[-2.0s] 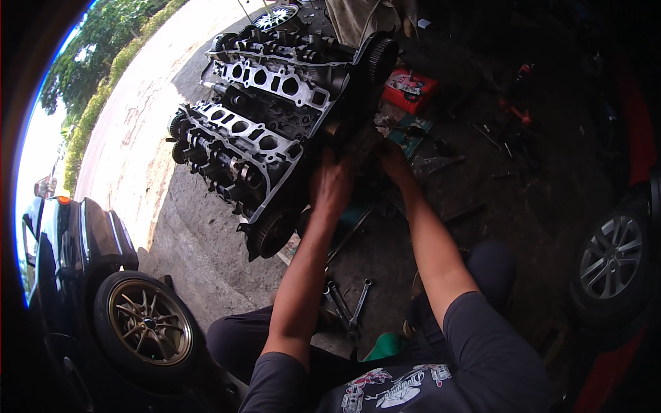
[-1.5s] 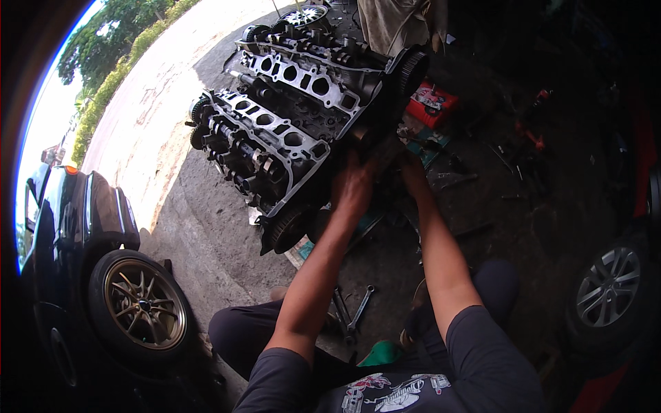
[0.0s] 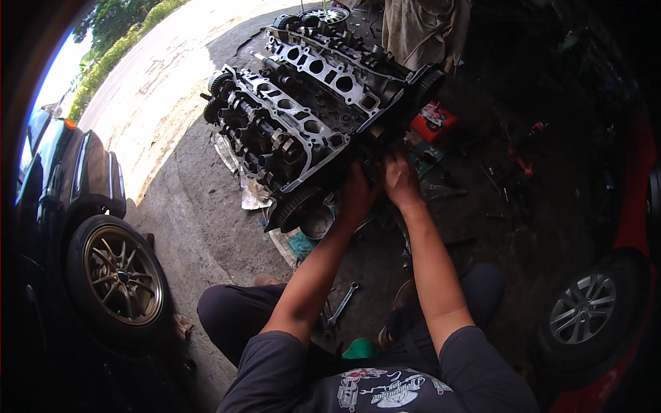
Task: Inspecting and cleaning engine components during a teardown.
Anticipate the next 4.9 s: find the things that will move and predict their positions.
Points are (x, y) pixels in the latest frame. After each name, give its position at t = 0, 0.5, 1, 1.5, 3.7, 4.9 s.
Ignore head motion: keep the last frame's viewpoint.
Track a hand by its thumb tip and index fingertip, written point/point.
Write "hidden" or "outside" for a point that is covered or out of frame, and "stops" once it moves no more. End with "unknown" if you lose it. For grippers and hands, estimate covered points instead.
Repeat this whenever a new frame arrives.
cast aluminium engine bracket: (376, 170) (377, 171) (374, 168) (374, 170) (397, 205) (343, 264)
left hand: (382, 179)/(358, 159) (383, 182)/(362, 156) (383, 182)/(361, 157) (384, 180)/(362, 154) (389, 208)/(385, 191) (331, 270)/(324, 261)
right hand: (384, 161)/(386, 153) (388, 163)/(387, 159) (387, 160)/(387, 163) (385, 166)/(386, 166) (406, 175)/(408, 175) (394, 201)/(395, 194)

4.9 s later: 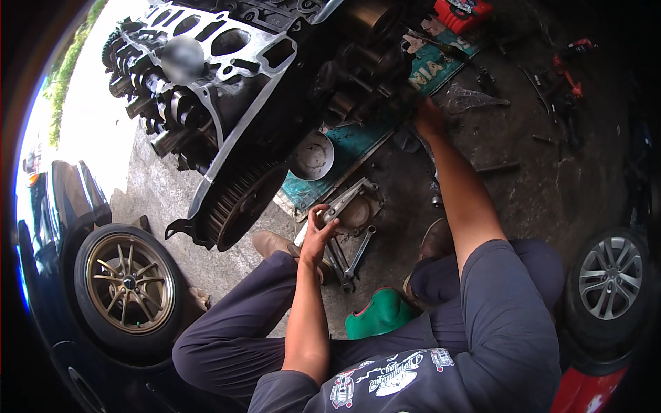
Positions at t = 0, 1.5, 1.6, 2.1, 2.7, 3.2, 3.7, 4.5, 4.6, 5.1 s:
left hand: (338, 220)/(328, 207) (339, 223)/(329, 211) (340, 223)/(333, 212) (336, 216)/(323, 210) (321, 215)/(321, 215) (326, 214)/(323, 216) (327, 214)/(324, 216) (347, 227)/(350, 229) (348, 227)/(350, 229) (353, 225)/(348, 232)
right hand: (415, 110)/(414, 101) (373, 165)/(377, 157) (372, 169)/(374, 160) (370, 192)/(366, 185) (356, 157)/(355, 151) (353, 230)/(354, 226) stops

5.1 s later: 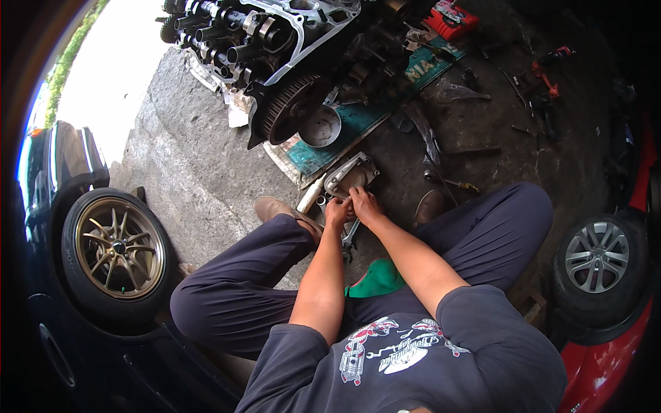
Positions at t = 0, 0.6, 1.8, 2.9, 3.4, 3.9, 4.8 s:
cast aluminium engine bracket: (351, 176) (351, 178) (336, 172) (278, 158) stops
small white squeeze bottle: (310, 196) (310, 196) (310, 196) (310, 196) (310, 196) (310, 196) (322, 186)
left hand: (352, 196)/(347, 203) (355, 198)/(344, 197) (341, 190)/(331, 186) (286, 174)/(276, 171) (285, 175)/(275, 174) (278, 173)/(273, 176) (329, 198)/(318, 183)
right hand: (351, 198)/(353, 193) (371, 159)/(373, 154) (358, 152)/(361, 148) (296, 138)/(298, 135) (301, 140)/(298, 134) (302, 134)/(304, 129) (370, 143)/(371, 144)

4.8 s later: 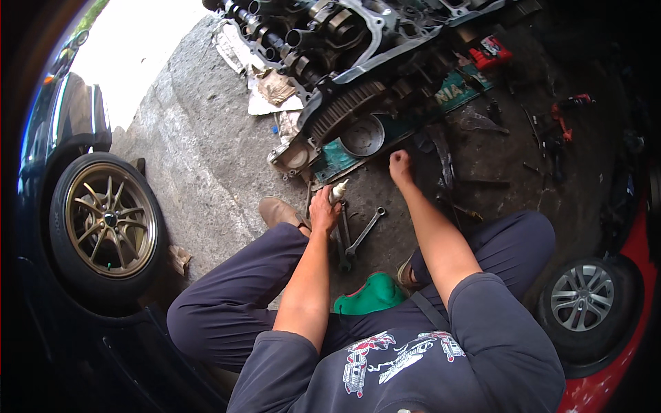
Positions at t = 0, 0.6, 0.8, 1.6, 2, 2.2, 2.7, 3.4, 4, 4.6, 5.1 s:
small white squeeze bottle: (337, 192) (482, 150) (548, 144) (519, 123) (518, 127) stops
clear plastic wrapper: (478, 122) (478, 122) (478, 122) (478, 122) (478, 122) (478, 122) (478, 122) (490, 103) (502, 97) (526, 84) (526, 84)
crumpled clear plastic wrapper: (442, 153) (442, 153) (442, 153) (442, 153) (442, 153) (442, 153) (442, 153) (442, 153) (445, 127) hidden hidden
small grey sandpaper sheet: (423, 142) (423, 142) (423, 142) (423, 142) (423, 142) (423, 142) (423, 142) (423, 142) (423, 142) (421, 141) (500, 97)
left hand: (339, 205)/(331, 188) (374, 189)/(366, 170) (347, 209)/(335, 200) (326, 224)/(314, 221) (325, 223)/(314, 221) (324, 223)/(313, 221) (324, 223)/(313, 221) (325, 222)/(312, 219) (327, 221)/(316, 220) stops
right hand: (388, 156)/(388, 158) (481, 169)/(479, 146) (538, 157)/(545, 139) (510, 121)/(518, 125) (509, 124)/(516, 128) (509, 124)/(514, 128) (513, 128)/(520, 132) (486, 129)/(488, 129) (460, 144)/(463, 144) (423, 144)/(426, 133) (497, 97)/(502, 96)

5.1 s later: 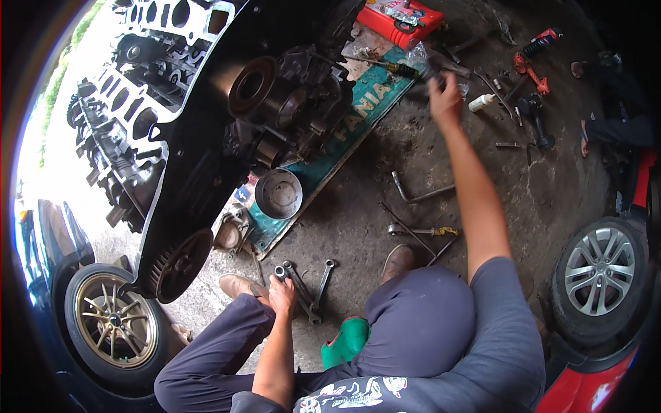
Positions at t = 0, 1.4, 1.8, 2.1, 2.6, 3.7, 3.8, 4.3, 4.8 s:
small grey sandpaper sheet: (435, 78) (305, 351) (284, 371) (260, 393) (247, 386) (260, 344) (261, 345) (262, 353) (290, 348)
left hand: (287, 279)/(278, 280) (269, 344)/(294, 328) (286, 383)/(283, 367) (239, 399)/(248, 395) (218, 390)/(228, 387) (239, 337)/(250, 336) (237, 339)/(251, 338) (258, 358)/(262, 356) (214, 283)/(229, 282)
right hand: (432, 80)/(439, 76) (310, 354)/(302, 346) (275, 372)/(276, 364) (242, 392)/(254, 386) (252, 384)/(252, 376) (266, 362)/(259, 350) (267, 363)/(261, 350) (274, 369)/(276, 362) (301, 363)/(305, 357)

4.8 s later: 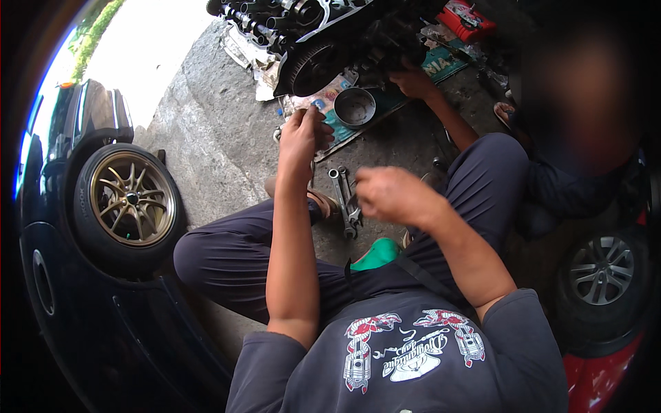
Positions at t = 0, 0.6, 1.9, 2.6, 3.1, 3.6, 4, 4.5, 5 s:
small grey sandpaper sheet: (356, 194) (409, 139) (417, 113) (421, 114) (421, 117) (423, 121) (428, 123) (423, 132) (455, 88)
left hand: (314, 114)/(322, 123) (349, 168)/(347, 172) (340, 175)/(339, 179) (338, 180)/(336, 184) (341, 190)/(332, 190) (343, 194)/(335, 192) (358, 193)/(354, 189) (360, 192)/(360, 191) (363, 187)/(359, 186)
right hand: (365, 206)/(371, 201) (421, 137)/(427, 134) (428, 111)/(437, 110) (433, 113)/(440, 110) (431, 116)/(440, 114) (433, 120)/(442, 117) (437, 121)/(444, 117) (434, 129)/(443, 125) (466, 89)/(475, 93)

